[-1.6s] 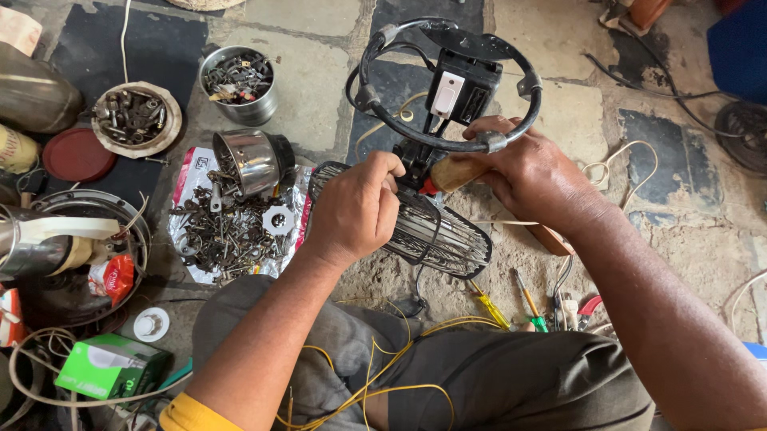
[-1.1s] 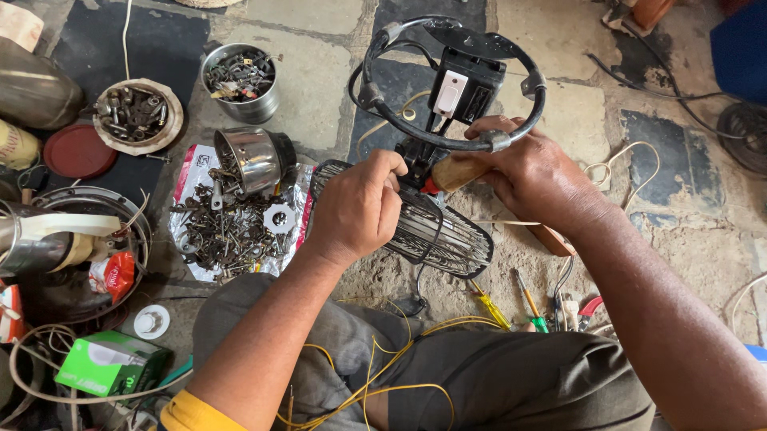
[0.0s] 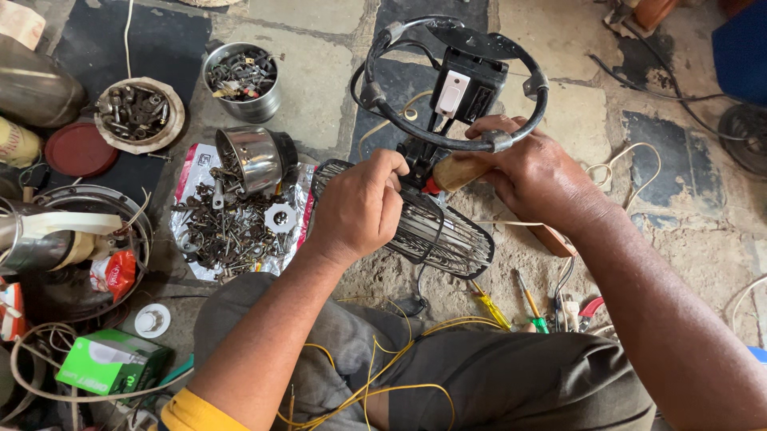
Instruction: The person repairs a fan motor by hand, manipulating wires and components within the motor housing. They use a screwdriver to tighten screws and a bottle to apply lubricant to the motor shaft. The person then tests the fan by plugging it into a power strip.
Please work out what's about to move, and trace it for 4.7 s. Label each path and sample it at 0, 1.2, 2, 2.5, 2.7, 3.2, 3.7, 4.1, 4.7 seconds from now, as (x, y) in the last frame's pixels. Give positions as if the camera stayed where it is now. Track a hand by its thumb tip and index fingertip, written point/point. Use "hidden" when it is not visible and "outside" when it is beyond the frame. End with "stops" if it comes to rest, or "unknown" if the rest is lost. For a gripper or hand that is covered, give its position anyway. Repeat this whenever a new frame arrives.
black metal cage fan: (421, 174) (436, 146) (433, 153) (431, 159) (438, 161) stops
oil bottle with red nozzle: (459, 171) (564, 199) (504, 238) stops
yellow-handled screwdriver: (488, 303) (488, 303) (488, 303) (501, 316) (504, 319) (441, 252) (441, 217) (433, 215) (437, 221)
left hand: (388, 183)/(398, 167) (485, 129)/(453, 114) (470, 118)/(434, 104) (460, 176)/(441, 90) (463, 186)/(446, 95) (461, 178)/(440, 86) (465, 181)/(439, 87) (472, 151)/(441, 88) (457, 150)/(426, 89)
right hand: (484, 180)/(459, 151) (536, 208)/(548, 190) (424, 272)/(434, 224) (474, 280)/(480, 269) (485, 277)/(494, 271) (440, 269)/(447, 247) (442, 221)/(453, 214) (440, 217)/(442, 208) (453, 222)/(447, 216)

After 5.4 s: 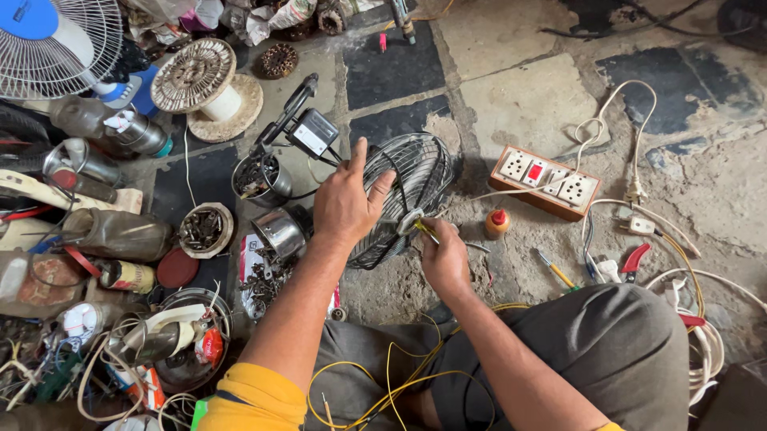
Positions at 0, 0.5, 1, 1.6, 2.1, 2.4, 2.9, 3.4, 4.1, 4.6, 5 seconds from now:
black metal cage fan: (381, 182) (390, 181) (386, 184) (387, 182) (387, 183) (388, 183) (387, 182) (385, 184) (385, 182) (397, 183) (391, 194)
yellow-handled screwdriver: (423, 227) (421, 231) (417, 233) (417, 229) (429, 230) (425, 233) (427, 230) (419, 245) (443, 272) (449, 267) (471, 260)
left hand: (391, 171)/(358, 138) (402, 170)/(373, 134) (406, 172)/(371, 137) (401, 165)/(372, 132) (404, 167)/(374, 135) (405, 167)/(376, 134) (402, 165)/(374, 134) (405, 168)/(377, 135) (371, 149)/(375, 135) (392, 159)/(394, 142) (387, 184)/(389, 158)
right hand: (425, 235)/(425, 220) (427, 236)/(425, 221) (425, 237)/(425, 226) (419, 227)/(417, 219) (431, 230)/(432, 217) (428, 239)/(429, 222) (429, 235)/(429, 222) (425, 235)/(417, 227) (447, 272)/(447, 258) (433, 263)/(446, 264) (450, 241)/(447, 238)

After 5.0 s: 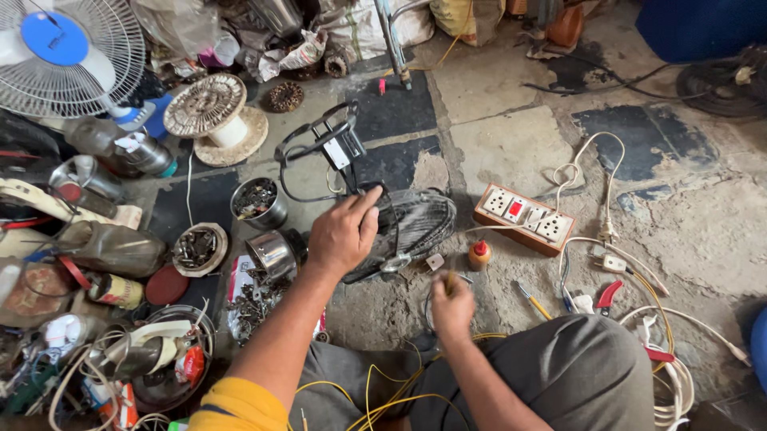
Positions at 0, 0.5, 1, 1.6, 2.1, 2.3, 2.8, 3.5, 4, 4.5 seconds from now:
black metal cage fan: (379, 218) (384, 227) (378, 221) (362, 232) (352, 240) (362, 249) (372, 249) (372, 223) (374, 214) (368, 147)
yellow-handled screwdriver: (449, 283) (450, 205) (443, 204) (438, 220) (420, 236) (434, 243) (444, 248) (459, 251) (398, 277) (447, 219)
left hand: (375, 209)/(379, 186) (379, 226)/(384, 202) (336, 205)/(347, 204) (317, 235)/(328, 230) (350, 276)/(335, 234) (376, 306)/(356, 245) (385, 304)/(379, 240) (392, 235)/(401, 186) (386, 228)/(395, 175) (290, 165)/(261, 133)
right hand: (433, 267)/(431, 264) (423, 218)/(424, 206) (418, 209)/(426, 210) (408, 228)/(420, 221) (390, 265)/(408, 238) (405, 279)/(424, 253) (414, 279)/(433, 253) (439, 245)/(440, 238) (373, 258)/(377, 257) (467, 198)/(440, 205)

